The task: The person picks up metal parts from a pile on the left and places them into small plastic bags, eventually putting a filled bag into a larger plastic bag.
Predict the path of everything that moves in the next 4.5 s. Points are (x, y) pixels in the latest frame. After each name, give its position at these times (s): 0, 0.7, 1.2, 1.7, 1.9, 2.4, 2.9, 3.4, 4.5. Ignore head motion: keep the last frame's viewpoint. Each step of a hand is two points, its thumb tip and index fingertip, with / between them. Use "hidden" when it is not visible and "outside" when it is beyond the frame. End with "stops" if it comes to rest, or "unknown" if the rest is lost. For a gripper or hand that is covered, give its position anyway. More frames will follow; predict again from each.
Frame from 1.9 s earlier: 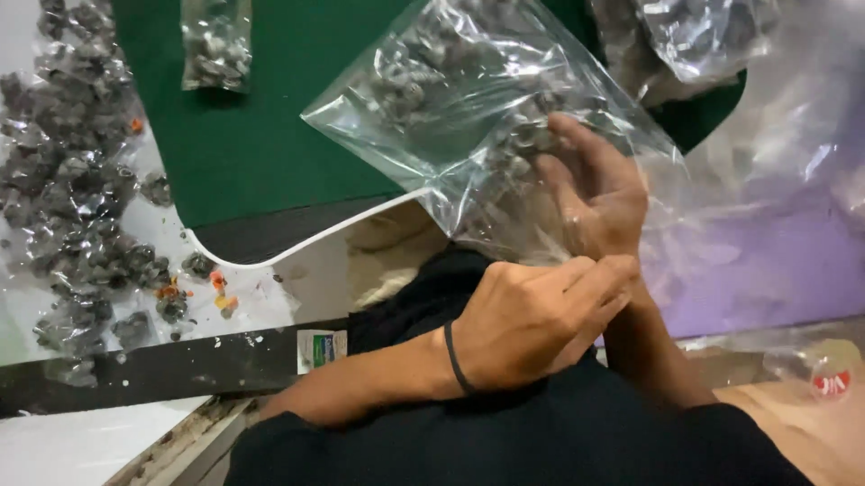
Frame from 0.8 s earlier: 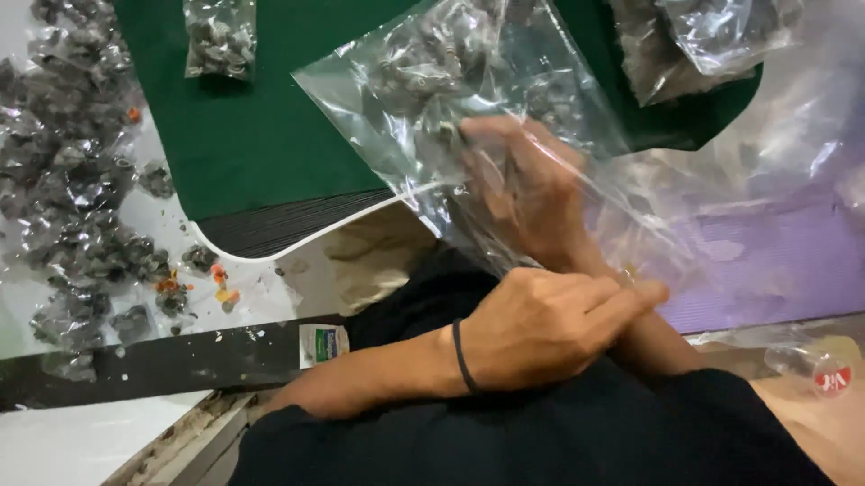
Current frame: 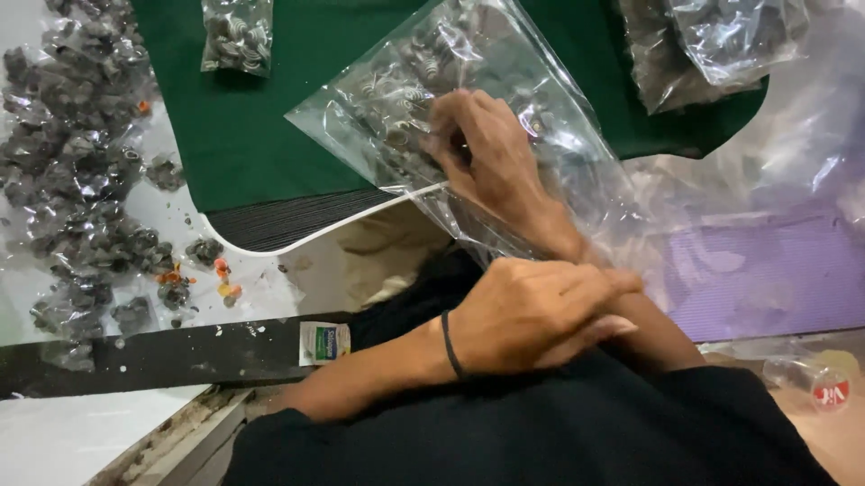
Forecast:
large clear plastic bag: (480, 142) (475, 142) (478, 136) (475, 155) (474, 154) (473, 156) (473, 158) (472, 148) (483, 151)
small packet of metal parts: (412, 142) (392, 146) (384, 141) (376, 156) (373, 157) (362, 153) (358, 158) (363, 149) (361, 145)
left hand: (621, 318)/(634, 276) (592, 285)/(587, 269) (590, 287)/(587, 272) (423, 157)/(362, 109) (387, 148)/(302, 89) (378, 141)/(299, 89) (384, 134)/(295, 86) (380, 144)/(325, 85) (366, 139)/(331, 91)
right hand: (430, 144)/(431, 126) (408, 130)/(422, 128) (399, 120)/(428, 130) (392, 152)/(404, 130) (404, 158)/(409, 146) (419, 167)/(377, 171) (420, 183)/(389, 186) (412, 170)/(374, 161) (406, 179)/(374, 150)

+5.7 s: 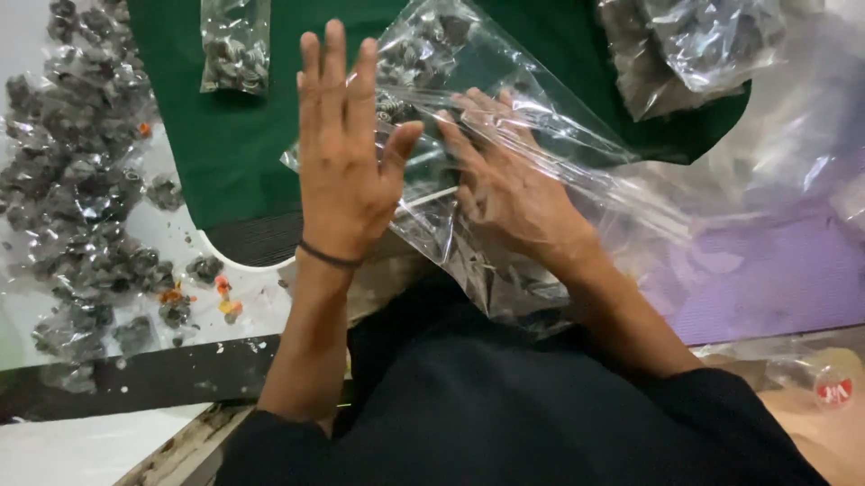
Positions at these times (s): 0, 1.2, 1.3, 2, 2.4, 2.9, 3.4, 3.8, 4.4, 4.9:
large clear plastic bag: (480, 155) (469, 153) (470, 154) (474, 152) (474, 148) (492, 144) (507, 134) (479, 140) (468, 146) (480, 132)
small packet of metal parts: hidden hidden hidden hidden hidden (385, 107) (385, 107) (385, 107) (385, 107) (340, 126)
small packet of metal parts: hidden hidden hidden hidden hidden (550, 123) (535, 127) (478, 85) (461, 84) (468, 85)
left hand: (418, 119)/(367, 45) (446, 135)/(403, 60) (447, 135)/(403, 59) (448, 132)/(408, 59) (449, 131)/(408, 59) (433, 131)/(372, 47) (424, 130)/(356, 53) (436, 155)/(368, 74) (325, 155)/(264, 125) (352, 146)/(298, 75)
right hand: (456, 178)/(440, 109) (433, 157)/(438, 82) (434, 154)/(437, 85) (437, 173)/(433, 102) (462, 202)/(454, 129) (542, 149)/(529, 113) (513, 123)/(543, 99) (495, 121)/(488, 73) (460, 125)/(472, 79) (462, 121)/(476, 82)

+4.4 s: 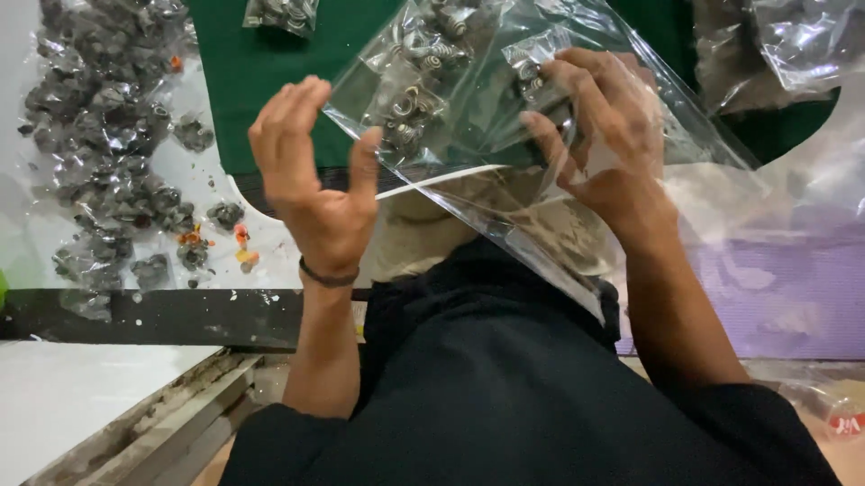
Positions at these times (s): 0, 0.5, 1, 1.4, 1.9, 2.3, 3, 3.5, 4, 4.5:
large clear plastic bag: (527, 135) (541, 122) (533, 119) (523, 114) (510, 113) (531, 122) (531, 116) stops
small packet of metal parts: (403, 119) (395, 98) (383, 79) stops
small packet of metal parts: (539, 68) (541, 70) (540, 61) (540, 63) (544, 57) (548, 61) (556, 34) (547, 29) (542, 18) (542, 16)
left hand: (381, 126)/(325, 87) (403, 121)/(363, 38) (376, 106)/(349, 47) (376, 115)/(386, 99) (396, 105)/(372, 81) (503, 163)/(465, 83) (503, 167)/(472, 89) stops
right hand: (522, 111)/(543, 64) (522, 108)/(545, 68) (534, 106)/(542, 59) (549, 87)/(538, 68) (528, 109)/(532, 60) (525, 117)/(529, 75) (528, 119)/(554, 43) (527, 115)/(554, 39) (524, 113)/(543, 42) (520, 110)/(554, 32)

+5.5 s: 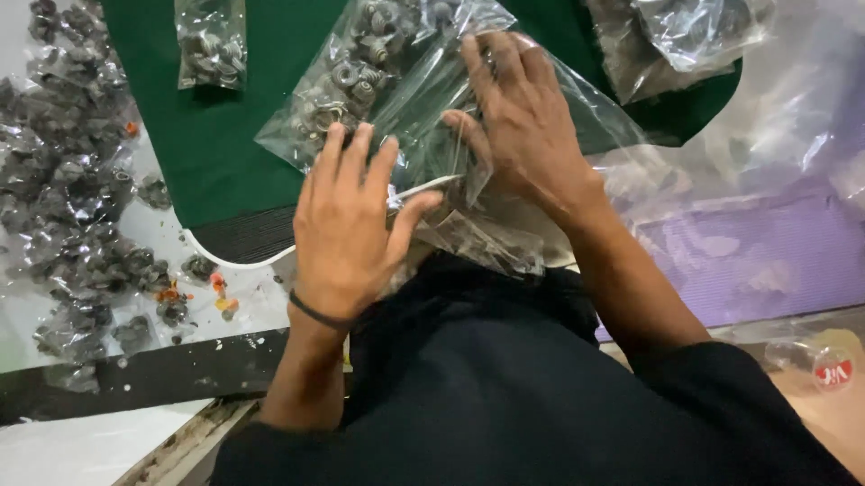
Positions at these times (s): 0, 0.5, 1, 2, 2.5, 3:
large clear plastic bag: (453, 128) (453, 122) (463, 135) (470, 127) stops
small packet of metal parts: (212, 51) (212, 51) (212, 51) (206, 67) (209, 46) (177, 50)
small packet of metal parts: (476, 30) (460, 37) (434, 20) stops
left hand: (438, 192)/(393, 133) (467, 90)/(438, 23) (454, 89)/(417, 21) (243, 56)/(150, 23) (232, 45)/(186, 34) (209, 41)/(183, 36)
right hand: (444, 119)/(470, 42) (450, 118)/(468, 40) (548, 217)/(538, 156) unknown

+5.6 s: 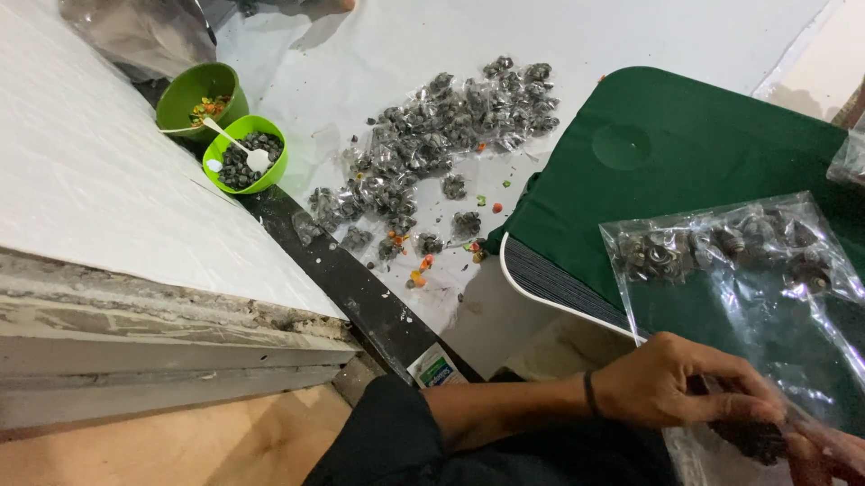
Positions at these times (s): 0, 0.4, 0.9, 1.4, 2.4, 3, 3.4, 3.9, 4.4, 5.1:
large clear plastic bag: (743, 344) (743, 344) (743, 344) (743, 344) (743, 344) (743, 344) (743, 344) (743, 344) (751, 373) (785, 388)
small packet of metal parts: (747, 429) (738, 413) (791, 386) (800, 382) (778, 383) (765, 415) (795, 484) outside outside outside
left hand: (753, 419)/(772, 413) (740, 403)/(761, 399) (781, 387)/(796, 381) (777, 400)/(786, 395) (772, 396)/(775, 333) (749, 415)/(776, 396) outside outside outside outside

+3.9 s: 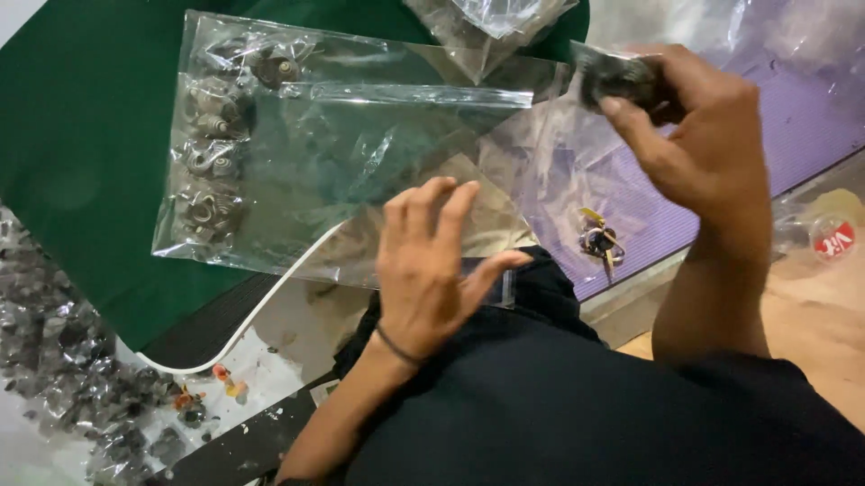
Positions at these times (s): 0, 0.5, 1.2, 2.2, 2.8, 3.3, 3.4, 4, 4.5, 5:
large clear plastic bag: (345, 155) (350, 166) (359, 153) (340, 151) (335, 166) (344, 161) (346, 160) (349, 157) (373, 154) (369, 154)
small packet of metal parts: (618, 81) (506, 154) (673, 68) (348, 151) (265, 160) (273, 166) (271, 168) (256, 156) (236, 134) (246, 128)
left hand: (518, 245)/(466, 180) (455, 220)/(454, 174) (428, 203)/(414, 164) (429, 218)/(410, 198) (444, 229)/(432, 204) (453, 240)/(444, 211) (454, 238)/(444, 209) (457, 242)/(446, 211) (253, 141)/(178, 84) (289, 162)/(205, 91)
right hand: (595, 120)/(596, 78) (520, 175)/(522, 137) (680, 87)/(679, 38) (385, 188)/(367, 147) (332, 242)/(283, 186) (338, 223)/(285, 172) (344, 208)/(302, 180) (300, 209)/(269, 144) (305, 197)/(258, 145) (300, 187)/(267, 100)

